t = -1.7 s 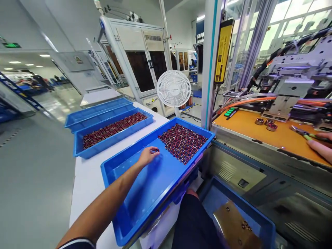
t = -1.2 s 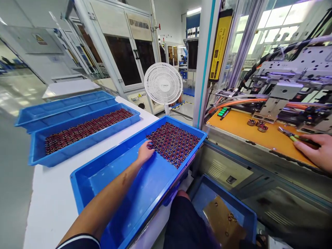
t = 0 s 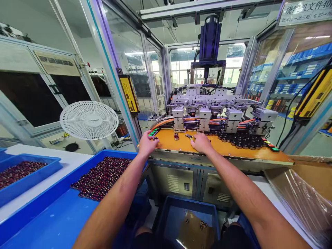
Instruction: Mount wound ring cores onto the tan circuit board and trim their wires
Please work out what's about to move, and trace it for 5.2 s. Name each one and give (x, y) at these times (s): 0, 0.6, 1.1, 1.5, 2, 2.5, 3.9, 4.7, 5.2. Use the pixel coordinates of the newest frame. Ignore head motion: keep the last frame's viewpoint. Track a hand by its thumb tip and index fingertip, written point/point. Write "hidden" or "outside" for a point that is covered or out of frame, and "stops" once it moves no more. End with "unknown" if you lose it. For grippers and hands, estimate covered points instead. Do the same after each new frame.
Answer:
copper-wound ring core: (155, 140) (160, 222) outside outside outside outside outside outside outside
cutting pliers with black and yellow-green handles: (192, 139) (185, 142) stops
left hand: (159, 140)/(152, 131) (163, 228)/(151, 204) outside/(162, 228) outside outside outside outside outside outside
right hand: (191, 140)/(194, 140) (176, 179)/(173, 165) outside outside outside outside outside outside outside

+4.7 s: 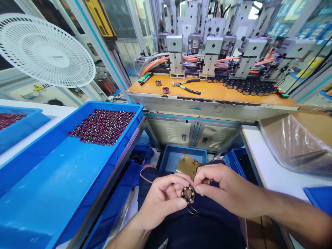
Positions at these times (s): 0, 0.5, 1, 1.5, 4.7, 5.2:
copper-wound ring core: (188, 194) (186, 195) (187, 201) (186, 197) (175, 192) (183, 184)
left hand: (186, 204)/(190, 187) (187, 210)/(191, 185) (185, 216)/(193, 193) (185, 211)/(192, 189) (179, 222)/(167, 203) (181, 192)/(183, 183)
right hand: (195, 188)/(197, 195) (194, 190)/(197, 198) (199, 205)/(194, 196) (199, 198)/(195, 194) (193, 190)/(189, 189) (197, 185)/(192, 188)

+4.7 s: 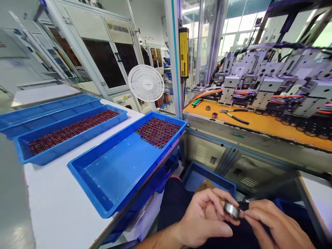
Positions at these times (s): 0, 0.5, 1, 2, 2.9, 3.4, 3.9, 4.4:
copper-wound ring core: (231, 210) (237, 207) (238, 205) (241, 200) (234, 201) (233, 206) (222, 188) (200, 179)
cutting pliers with black and yellow-green handles: (232, 114) (232, 114) (232, 114) (232, 114) (232, 114) (232, 114) (232, 114) (240, 119)
left hand: (235, 243)/(222, 217) (232, 214)/(236, 206) (236, 216)/(236, 203) (222, 189)/(220, 180) (233, 208)/(241, 199) (230, 212)/(242, 205) (233, 190)/(228, 176) (197, 186)/(202, 181)
right hand: (252, 217)/(247, 214) (254, 214)/(250, 214) (252, 209)/(254, 213) (243, 201)/(252, 200) (252, 211)/(254, 214) (248, 214)/(242, 208) (241, 125)/(245, 115) (236, 125)/(242, 120)

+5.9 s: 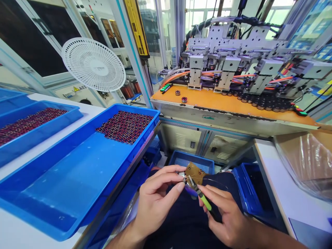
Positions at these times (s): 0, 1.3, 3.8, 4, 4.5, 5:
red-wound ring core: (184, 100) (184, 100) (184, 100) (184, 100) (185, 107) (181, 181)
cutting pliers with black and yellow-green handles: (202, 197) (206, 201) hidden (211, 97) stops
left hand: (180, 184)/(185, 179) (177, 190)/(174, 181) (118, 120)/(110, 111) (168, 102)/(166, 95) (193, 112)/(186, 97) (185, 186)/(179, 159)
right hand: (207, 211)/(196, 189) (212, 231)/(205, 192) unknown

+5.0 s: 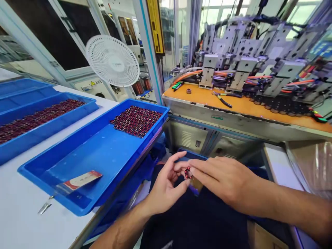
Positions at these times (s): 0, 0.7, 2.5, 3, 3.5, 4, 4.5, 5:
red-wound ring core: (187, 174) (191, 183) hidden hidden (179, 188) (188, 196) (186, 192) (188, 199)
left hand: (191, 180)/(187, 153) (189, 190)/(187, 165) unknown
right hand: (208, 184)/(193, 176) (205, 209)/(205, 195) unknown

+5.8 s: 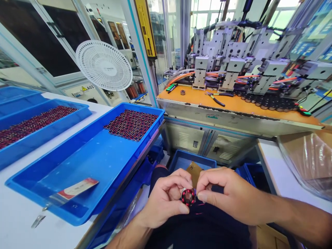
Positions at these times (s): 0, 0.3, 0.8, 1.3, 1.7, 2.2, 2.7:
red-wound ring core: (188, 197) (185, 194) (188, 195) (193, 188) (189, 184) (183, 189) (177, 195)
left hand: (190, 216)/(193, 193) (181, 212)/(191, 188) (187, 208)/(195, 187) (191, 199)/(197, 184) (188, 212)/(187, 192) (165, 207)/(188, 207) (172, 209)/(174, 190)
right hand: (198, 197)/(201, 203) (206, 191)/(199, 181) (201, 199)/(198, 197) (204, 187)/(202, 188) (199, 183)/(196, 187) unknown

